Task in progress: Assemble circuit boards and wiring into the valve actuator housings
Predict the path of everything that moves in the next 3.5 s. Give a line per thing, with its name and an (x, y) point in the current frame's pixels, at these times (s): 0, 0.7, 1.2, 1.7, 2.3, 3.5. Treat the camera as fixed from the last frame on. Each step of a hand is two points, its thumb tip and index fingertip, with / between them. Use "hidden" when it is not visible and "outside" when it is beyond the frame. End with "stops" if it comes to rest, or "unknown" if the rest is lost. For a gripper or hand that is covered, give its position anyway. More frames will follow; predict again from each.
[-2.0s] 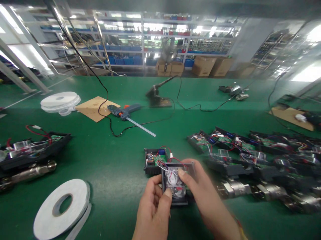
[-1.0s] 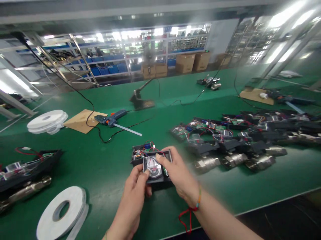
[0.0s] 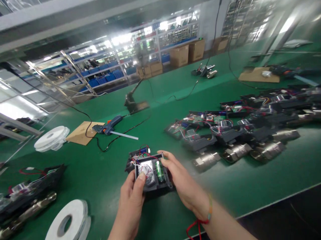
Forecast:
left hand: (145, 171)/(147, 168) (144, 174)/(143, 171) (142, 176)/(145, 172) (142, 177)/(146, 179) (140, 178)/(146, 177) (129, 181)/(146, 174)
right hand: (161, 158)/(156, 154) (149, 180)/(159, 154) (150, 178)/(161, 155) (149, 175)/(160, 155) (150, 173)/(160, 154) (147, 173)/(160, 154)

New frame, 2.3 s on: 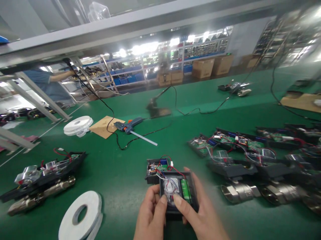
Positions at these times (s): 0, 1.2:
left hand: (166, 192)/(166, 190) (153, 191)/(166, 187)

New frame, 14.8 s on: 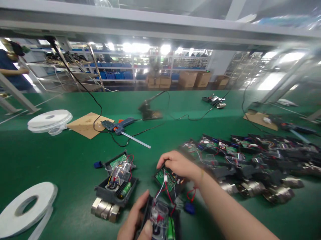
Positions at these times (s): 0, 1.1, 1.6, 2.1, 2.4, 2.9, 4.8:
black actuator housing with metal valve and circuit board: (161, 210) (153, 218) stops
roll of white double-sided tape: (26, 208) (26, 208) (28, 206) (33, 207) (101, 191) (167, 172) (60, 220)

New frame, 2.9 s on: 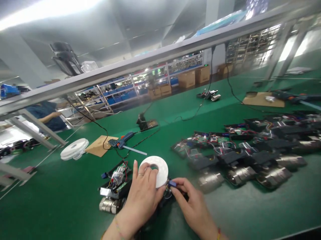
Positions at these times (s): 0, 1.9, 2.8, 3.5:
roll of white double-sided tape: (153, 171) (77, 216) stops
left hand: (162, 184)/(159, 174) (115, 207)/(111, 191) (157, 208)/(162, 204) (157, 210)/(161, 208)
right hand: (172, 187)/(170, 185) (166, 175)/(169, 176) (165, 184)/(162, 186) (163, 184)/(164, 187)

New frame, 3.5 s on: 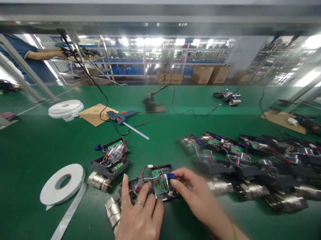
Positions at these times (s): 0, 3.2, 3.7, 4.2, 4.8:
black actuator housing with metal valve and circuit board: (140, 192) hidden (142, 189) (141, 193) (155, 168)
black actuator housing with metal valve and circuit board: (109, 164) (109, 164) (109, 164) (109, 164) (119, 161)

